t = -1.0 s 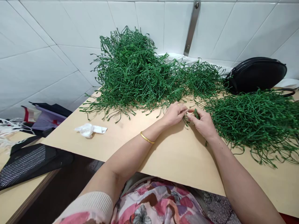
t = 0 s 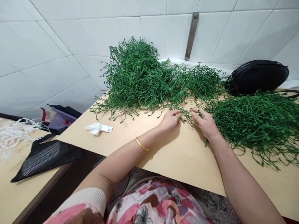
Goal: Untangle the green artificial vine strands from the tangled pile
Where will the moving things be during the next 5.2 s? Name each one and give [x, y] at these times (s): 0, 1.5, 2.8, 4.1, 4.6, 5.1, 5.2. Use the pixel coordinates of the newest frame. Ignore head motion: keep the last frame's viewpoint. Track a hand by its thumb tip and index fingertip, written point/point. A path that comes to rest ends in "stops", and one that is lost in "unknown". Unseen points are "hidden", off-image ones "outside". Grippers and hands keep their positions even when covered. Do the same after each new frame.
bundle of straightened green vine strands: hidden [199, 115] [194, 116] [190, 116] [193, 114] [195, 113] [196, 113]
left hand: [181, 116]/[183, 113] [190, 122]/[189, 126] [185, 111]/[185, 113] [183, 109]/[183, 109] [185, 109]/[182, 111] [186, 111]/[183, 112] [187, 111]/[184, 113]

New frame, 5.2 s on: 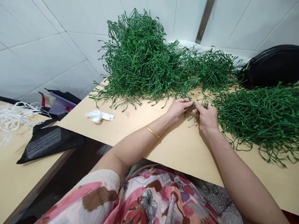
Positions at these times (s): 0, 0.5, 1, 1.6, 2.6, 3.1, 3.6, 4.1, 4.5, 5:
small tangle of green vine strands: [191, 111] [185, 105] [187, 107] [194, 111] [192, 109] [192, 112] [192, 112] [189, 108] [187, 109] [191, 109]
bundle of straightened green vine strands: [205, 105] [195, 110] [259, 94] hidden hidden hidden hidden hidden hidden hidden
left hand: [194, 102]/[191, 104] [188, 102]/[185, 100] [189, 100]/[189, 100] [193, 104]/[189, 102] [192, 105]/[191, 105] [194, 105]/[192, 106] [194, 107]/[192, 107] [189, 101]/[187, 104] [188, 100]/[189, 101] [192, 105]/[193, 104]
right hand: [195, 101]/[199, 109] [189, 108]/[195, 115] [240, 90]/[245, 97] [234, 93]/[231, 92] [196, 105]/[195, 107] [192, 106]/[192, 110] [193, 109]/[196, 116] [187, 112]/[188, 118] [198, 102]/[197, 109] [187, 109]/[189, 114]

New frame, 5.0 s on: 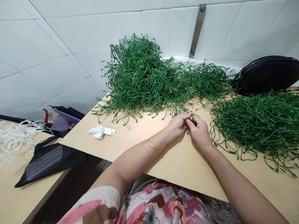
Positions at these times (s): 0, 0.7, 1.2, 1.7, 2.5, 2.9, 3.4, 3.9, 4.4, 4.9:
small tangle of green vine strands: [191, 119] [183, 119] [187, 113] hidden hidden hidden hidden hidden hidden hidden
small knotted cluster of green vine strands: hidden hidden hidden [198, 108] [193, 109] [192, 113] [195, 120] stops
left hand: [192, 115]/[192, 114] [182, 109]/[183, 111] [187, 113]/[185, 116] [194, 117]/[193, 121] [190, 113]/[189, 110] [189, 112]/[189, 112] [193, 122]/[192, 119] [190, 117]/[189, 120] [187, 119]/[191, 115] [190, 121]/[191, 119]
right hand: [187, 120]/[189, 125] [183, 127]/[182, 130] [234, 104]/[248, 102] unknown

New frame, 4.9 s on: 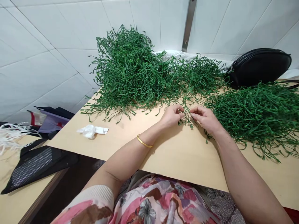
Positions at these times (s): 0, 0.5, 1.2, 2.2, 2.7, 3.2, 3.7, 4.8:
left hand: [184, 116]/[185, 113] [183, 116]/[186, 113] [184, 114]/[186, 116] [183, 118]/[186, 120] [184, 116]/[185, 116] [184, 110]/[181, 114] [187, 111]/[182, 111] [174, 93]/[172, 96]
right hand: [190, 115]/[189, 114] [194, 114]/[190, 115] [196, 117]/[191, 119] [187, 116]/[188, 119] [191, 116]/[189, 117] [192, 118]/[190, 115] [192, 115]/[187, 116] [192, 112]/[190, 115]

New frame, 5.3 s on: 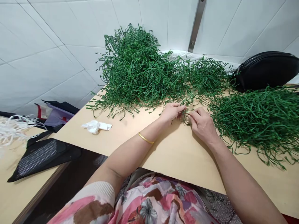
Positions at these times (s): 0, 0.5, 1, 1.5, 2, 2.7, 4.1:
small knotted cluster of green vine strands: [185, 116] [182, 120] [195, 108] [195, 112] [193, 120] [195, 118] [191, 120]
left hand: [188, 105]/[185, 110] [183, 105]/[181, 109] [180, 102]/[179, 102] [190, 100]/[191, 101] [195, 114]/[194, 113] [194, 112]/[193, 112] [191, 116]/[192, 117]
right hand: [190, 116]/[188, 117] [187, 121]/[185, 126] [207, 108]/[204, 114] [202, 109]/[200, 116] [195, 113]/[194, 121] [195, 107]/[196, 114] [194, 113]/[195, 120]

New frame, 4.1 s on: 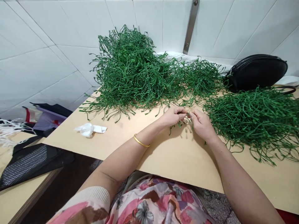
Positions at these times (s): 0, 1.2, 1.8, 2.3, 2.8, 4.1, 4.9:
small knotted cluster of green vine strands: [187, 121] [182, 117] [186, 123] [177, 121] [184, 120] [188, 119] [186, 119]
left hand: [187, 117]/[188, 118] [187, 114]/[185, 116] [186, 119]/[186, 122] [189, 112]/[186, 115] [183, 101]/[188, 112] [189, 116]/[188, 116] [187, 118]/[189, 115]
right hand: [189, 113]/[190, 120] [215, 102]/[213, 107] [188, 116]/[189, 123] [221, 104]/[214, 116] [257, 98]/[254, 84] [190, 122]/[188, 114] [191, 118]/[187, 116]

